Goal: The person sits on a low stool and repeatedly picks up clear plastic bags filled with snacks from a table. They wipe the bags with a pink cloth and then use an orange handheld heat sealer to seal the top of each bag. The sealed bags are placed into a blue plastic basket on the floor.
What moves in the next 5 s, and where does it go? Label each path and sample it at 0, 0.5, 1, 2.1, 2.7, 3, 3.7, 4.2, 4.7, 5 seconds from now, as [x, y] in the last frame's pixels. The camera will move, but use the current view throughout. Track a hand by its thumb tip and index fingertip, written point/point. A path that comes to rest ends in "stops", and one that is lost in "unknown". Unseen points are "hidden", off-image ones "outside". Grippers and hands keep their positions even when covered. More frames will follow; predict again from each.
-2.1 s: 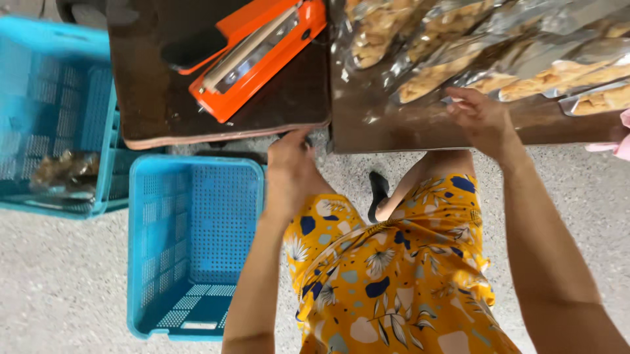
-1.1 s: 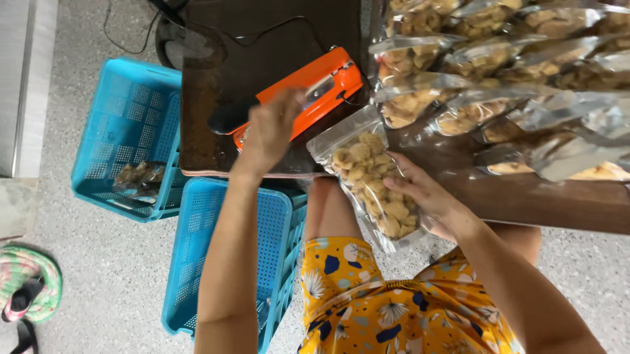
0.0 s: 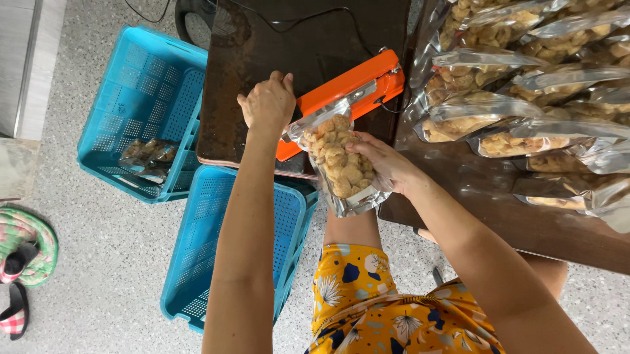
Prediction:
orange heat sealer: [337, 101] [338, 102] [338, 101] [338, 101] [335, 101] [325, 113] stops
clear bag of snacks: [340, 159] [340, 160] [340, 160] [339, 159] [340, 164] [354, 193] [212, 268] [261, 273] [269, 277] [277, 289]
left hand: [288, 75]/[281, 84] [292, 79]/[288, 84] [295, 77]/[294, 79] [295, 78]/[295, 82] [296, 65]/[289, 61] [323, 88]/[321, 63] [200, 263]/[207, 241] [260, 273]/[261, 260] [275, 280]/[280, 262] [277, 251]/[270, 238]
right hand: [350, 147]/[344, 136] [349, 147]/[342, 136] [350, 147]/[342, 137] [350, 148]/[342, 137] [350, 156]/[348, 142] [365, 193]/[365, 163] [319, 232]/[311, 192] [364, 200]/[359, 181] [412, 197]/[409, 180] [448, 207]/[445, 190]

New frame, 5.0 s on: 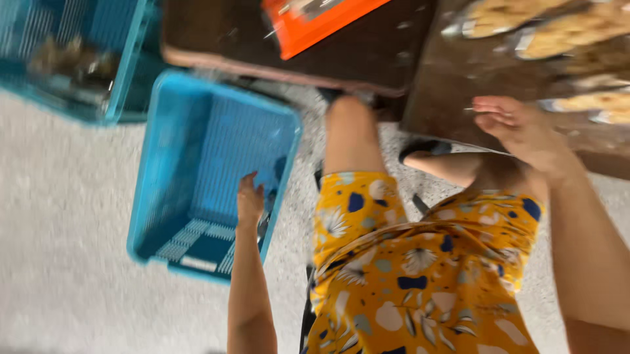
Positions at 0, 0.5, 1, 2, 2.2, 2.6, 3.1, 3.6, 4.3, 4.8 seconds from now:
orange heat sealer: [320, 18] [320, 18] [320, 18] outside outside outside outside outside outside outside
clear bag of snacks: [583, 98] [583, 98] [562, 113] [367, 64] [363, 59] [361, 55] [348, 59] [340, 59] [347, 58] [346, 59]
left hand: [266, 186]/[257, 172] outside outside outside outside outside outside outside outside outside
right hand: [483, 121]/[480, 102] [580, 145]/[582, 131] [623, 138]/[624, 113] [428, 27]/[388, 35] [418, 14]/[383, 27] [414, 7]/[381, 25] [410, 15]/[376, 15] [401, 19]/[367, 21] [411, 18]/[376, 16] [409, 20]/[375, 21]

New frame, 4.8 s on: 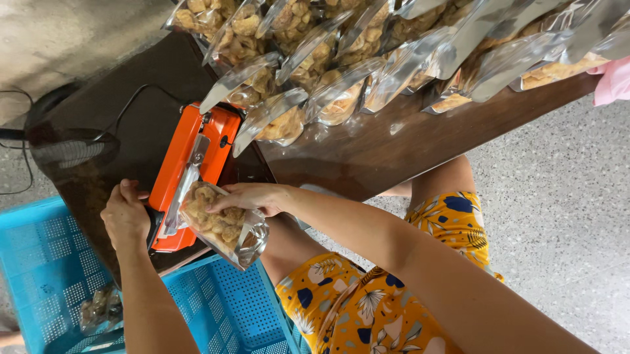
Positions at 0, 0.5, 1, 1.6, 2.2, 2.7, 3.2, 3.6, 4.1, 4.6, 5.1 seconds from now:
orange heat sealer: [194, 172] [197, 167] [208, 174] [208, 174] [208, 174] [208, 174] [208, 174] [208, 174] [208, 174] [199, 156] [203, 154]
clear bag of snacks: [222, 220] [212, 227] [220, 256] outside [254, 315] [261, 303] [261, 313] [262, 322] [263, 337] stops
clear bag of snacks: [277, 121] [277, 121] [277, 121] [277, 121] [277, 121] [277, 121] [277, 121] [295, 105] [299, 189] [244, 201] [238, 195]
left hand: [122, 181]/[136, 184] [122, 180]/[134, 183] [110, 207]/[104, 190] outside/[167, 336] [256, 313]/[247, 303] [274, 302]/[270, 291] [221, 263]/[219, 261] [264, 129]/[257, 102] [190, 191]/[192, 176] [102, 182]/[98, 191] [118, 187]/[126, 197]
right hand: [208, 212]/[208, 204] [208, 211]/[207, 201] [247, 234]/[237, 213] [244, 305]/[222, 276] [278, 228]/[268, 211] [290, 215]/[285, 200] [319, 158]/[312, 136] [319, 163]/[317, 123] [297, 213]/[281, 172] [212, 215]/[212, 208] [200, 204]/[203, 207]

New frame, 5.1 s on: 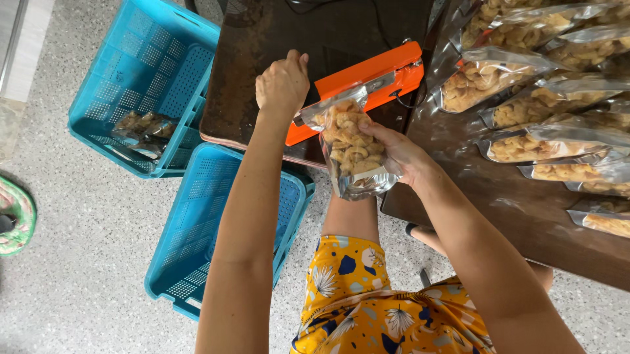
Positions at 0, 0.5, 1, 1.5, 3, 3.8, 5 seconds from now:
clear bag of snacks: [352, 144] [351, 147] [355, 148] [355, 147] [371, 172] [372, 179] [233, 221]
left hand: [305, 56]/[295, 68] [305, 58]/[298, 68] [308, 59]/[304, 64] [308, 59]/[305, 65] [326, 135]/[338, 115] [340, 131]/[347, 118] [202, 231]/[208, 214]
right hand: [362, 126]/[347, 129] [364, 126]/[349, 124] [364, 127]/[351, 125] [364, 128]/[351, 127] [384, 174]/[374, 148] [382, 187]/[380, 154] [297, 213]/[285, 178]

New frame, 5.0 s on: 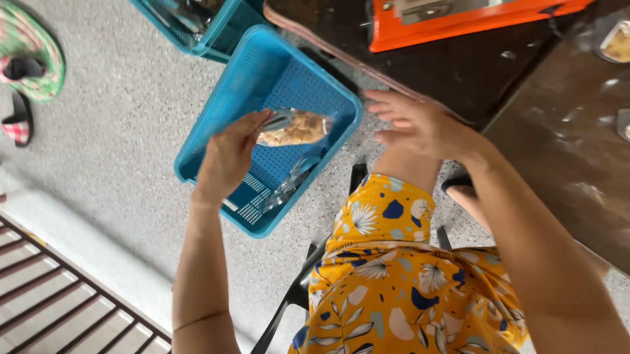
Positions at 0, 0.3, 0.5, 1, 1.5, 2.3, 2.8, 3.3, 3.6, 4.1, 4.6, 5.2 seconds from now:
orange heat sealer: [472, 18] [472, 18] [472, 18] [472, 18] [472, 18] [472, 18] outside stops
clear bag of snacks: [293, 128] [298, 137] [314, 143] stops
clear bag of snacks: outside outside outside outside outside [625, 157] [479, 99] [486, 64] [489, 63] [471, 65] stops
left hand: [260, 130]/[269, 111] [288, 143]/[294, 130] [308, 149]/[312, 137] [316, 160]/[318, 138] [536, 120]/[545, 94] outside outside outside outside outside outside outside
right hand: [378, 137]/[370, 91] [422, 123]/[418, 96] [438, 121]/[435, 99] [462, 122]/[459, 100] [586, 158]/[594, 140] [612, 187]/outside [526, 101]/[502, 85] [527, 51]/[499, 39] [527, 44]/[502, 36] [512, 54]/[493, 45] stops

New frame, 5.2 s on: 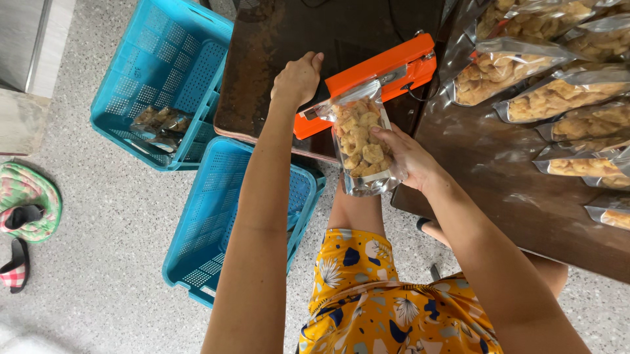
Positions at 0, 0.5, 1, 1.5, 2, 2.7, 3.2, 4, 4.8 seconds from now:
clear bag of snacks: [361, 141] [362, 141] [361, 152] [335, 200] [252, 189] [300, 203] hidden hidden hidden
left hand: [319, 53]/[315, 62] [318, 54]/[316, 63] [326, 34]/[321, 26] [293, 177]/[297, 157] [233, 195]/[236, 179] [301, 210]/[302, 199] [341, 156]/[338, 147] outside unknown
right hand: [377, 130]/[369, 124] [376, 130]/[370, 125] [378, 150]/[369, 139] [346, 215]/[335, 181] [331, 183]/[323, 159] [381, 168]/[376, 154] [509, 147]/[512, 119] unknown

